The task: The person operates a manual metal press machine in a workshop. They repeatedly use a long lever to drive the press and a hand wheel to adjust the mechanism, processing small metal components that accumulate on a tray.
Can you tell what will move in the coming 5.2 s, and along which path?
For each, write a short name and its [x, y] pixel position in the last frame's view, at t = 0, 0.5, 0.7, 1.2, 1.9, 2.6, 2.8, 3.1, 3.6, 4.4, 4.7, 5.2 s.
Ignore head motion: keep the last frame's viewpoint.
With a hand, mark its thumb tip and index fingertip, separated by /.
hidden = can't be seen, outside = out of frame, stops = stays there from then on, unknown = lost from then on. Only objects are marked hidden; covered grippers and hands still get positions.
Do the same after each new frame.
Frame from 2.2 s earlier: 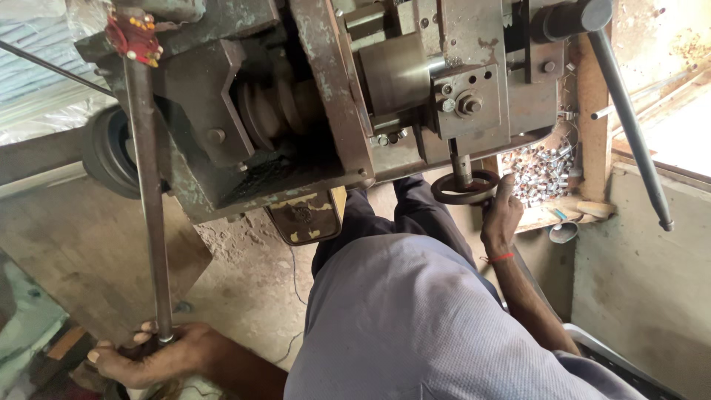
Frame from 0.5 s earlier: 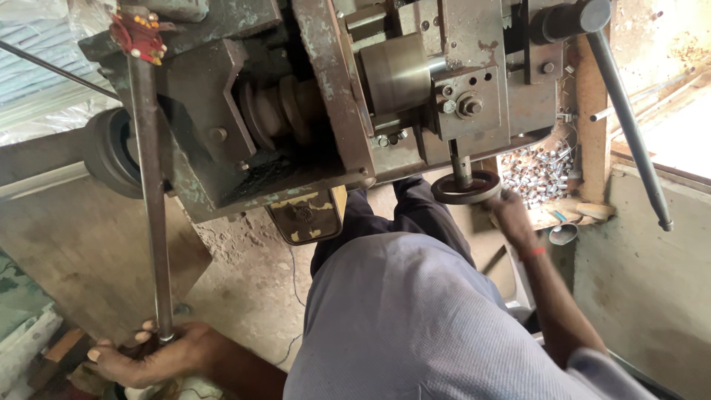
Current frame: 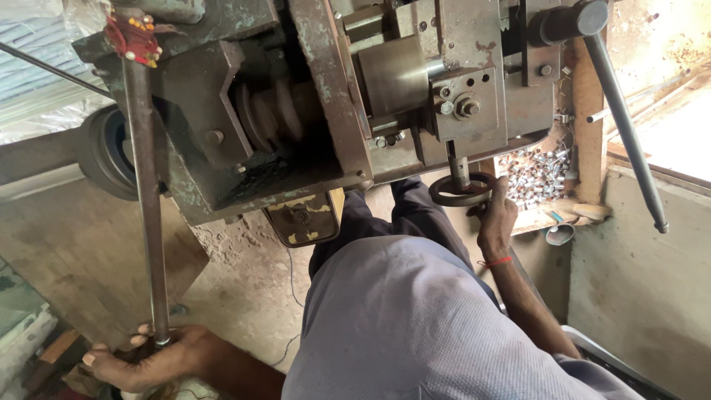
left hand: [127, 333]/[84, 355] [134, 327]/[97, 351] [140, 327]/[97, 353] [145, 333]/[112, 351] [94, 353]/[108, 338] [133, 329]/[99, 351] [133, 330]/[99, 349] [129, 335]/[90, 355] [137, 328]/[100, 352] [124, 332]/[83, 350] [120, 329]/[80, 351] [129, 324]/[88, 350]
right hand: [508, 183]/[478, 181] [516, 174]/[489, 207] [505, 186]/[484, 187] [474, 205]/[465, 214] [467, 202]/[457, 200] [510, 178]/[475, 186] [513, 176]/[482, 203] [511, 173]/[485, 197] [483, 197]/[476, 203] [466, 202]/[463, 197] [447, 199]/[444, 212] [513, 175]/[476, 181]

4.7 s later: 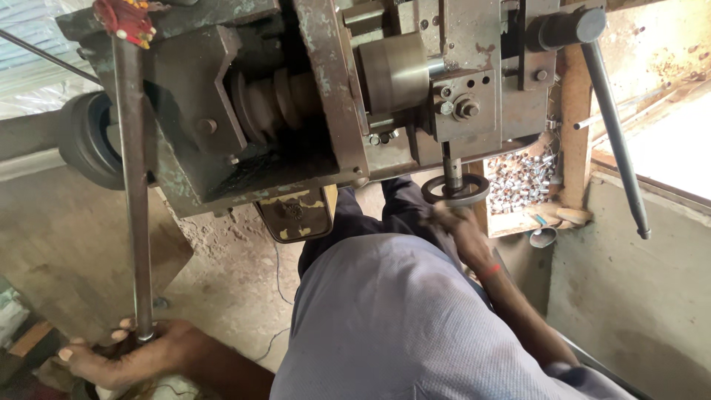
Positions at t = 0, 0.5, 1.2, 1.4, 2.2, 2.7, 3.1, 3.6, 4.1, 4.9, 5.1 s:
left hand: [108, 328]/[64, 350] [118, 323]/[73, 350] [115, 331]/[75, 351] [124, 328]/[83, 348] [99, 340]/[67, 335] [105, 330]/[66, 348] [126, 325]/[84, 352] [119, 324]/[82, 349] [125, 322]/[86, 346] [75, 359]/[75, 333] [123, 325]/[78, 351]
right hand: [441, 201]/[438, 214] [507, 179]/[470, 185] [475, 189]/[466, 195] [428, 216]/[427, 232] [435, 199]/[437, 197] [509, 182]/[471, 190] [486, 188]/[466, 196] [468, 210]/[458, 217] [428, 204]/[428, 191] [505, 182]/[470, 182] [505, 178]/[471, 196]

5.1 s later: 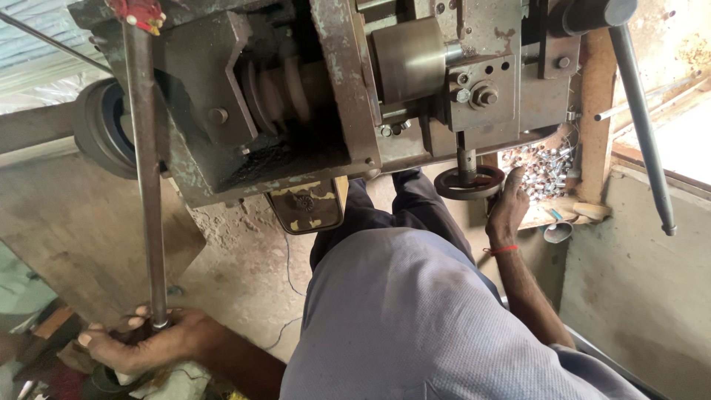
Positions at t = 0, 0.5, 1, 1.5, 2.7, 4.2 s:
left hand: [136, 313]/[93, 338] [132, 312]/[92, 340] [145, 313]/[104, 334] [115, 328]/[108, 316] [135, 310]/[91, 339] [130, 312]/[84, 343]
right hand: [523, 170]/[487, 189] [430, 194]/[431, 189] [453, 188]/[451, 185] [486, 187]/[472, 189] [478, 186]/[465, 190] [474, 186]/[459, 201]

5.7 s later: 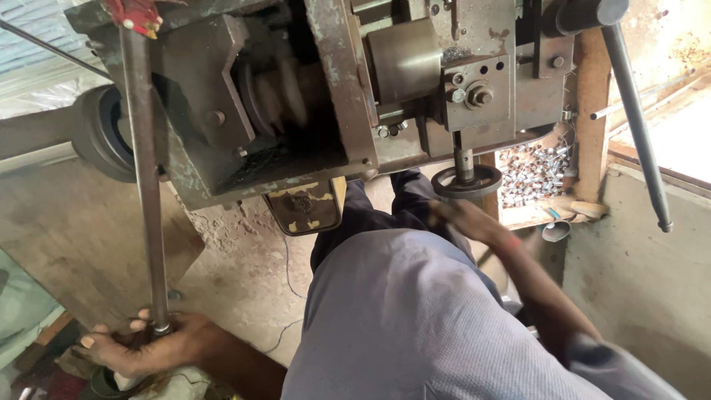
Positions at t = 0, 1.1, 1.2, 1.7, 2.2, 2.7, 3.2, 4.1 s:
left hand: [136, 316]/[92, 344] [120, 316]/[78, 342] [134, 313]/[90, 344] [129, 318]/[89, 341] [141, 314]/[95, 346] [151, 318]/[112, 342] [131, 307]/[99, 318] [129, 313]/[84, 343]
right hand: [441, 205]/[433, 203] [511, 174]/[482, 172] [516, 171]/[481, 171] [524, 167]/[486, 188] [434, 181]/[437, 180] [459, 187]/[455, 179] [492, 190]/[482, 175] [525, 172]/[486, 184]

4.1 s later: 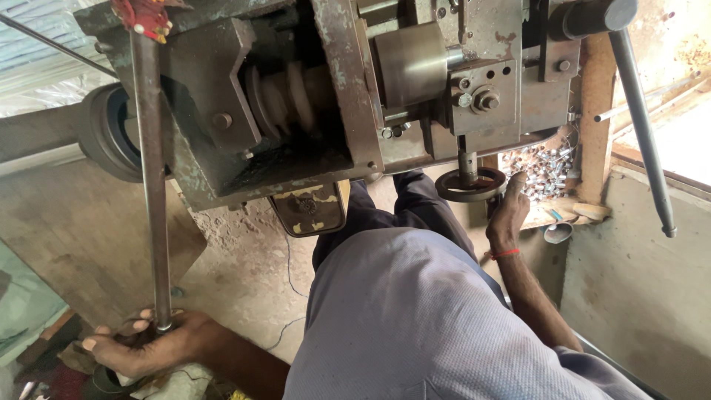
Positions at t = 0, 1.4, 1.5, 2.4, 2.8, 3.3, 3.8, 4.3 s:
long metal lever: [153, 180] [162, 184] [160, 183] [152, 181] [152, 180] [158, 188] [164, 200] [161, 201]
left hand: [136, 314]/[92, 344] [151, 315]/[109, 343] [146, 315]/[98, 344] [145, 315]/[101, 345] [139, 316]/[90, 344] [146, 321]/[96, 348] [151, 334]/[107, 352] [133, 329]/[97, 355]
right hand: [525, 176]/[486, 188] [452, 191]/[457, 192] [438, 200]/[442, 209] [524, 173]/[487, 182] [524, 171]/[489, 190] [451, 186]/[450, 187] [463, 200]/[455, 192] [480, 193]/[479, 185]

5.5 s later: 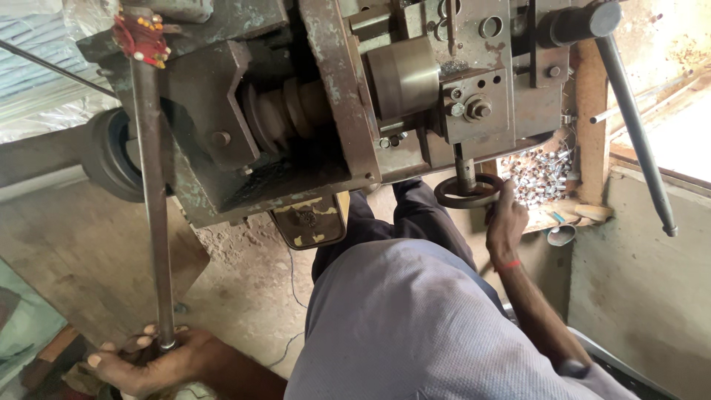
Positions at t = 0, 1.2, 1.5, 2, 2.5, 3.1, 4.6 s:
right hand: [509, 183]/[486, 212] [479, 205]/[466, 206] [451, 212]/[442, 219] [524, 183]/[493, 205] [482, 197]/[463, 214] [438, 213]/[438, 211] [524, 181]/[488, 193]

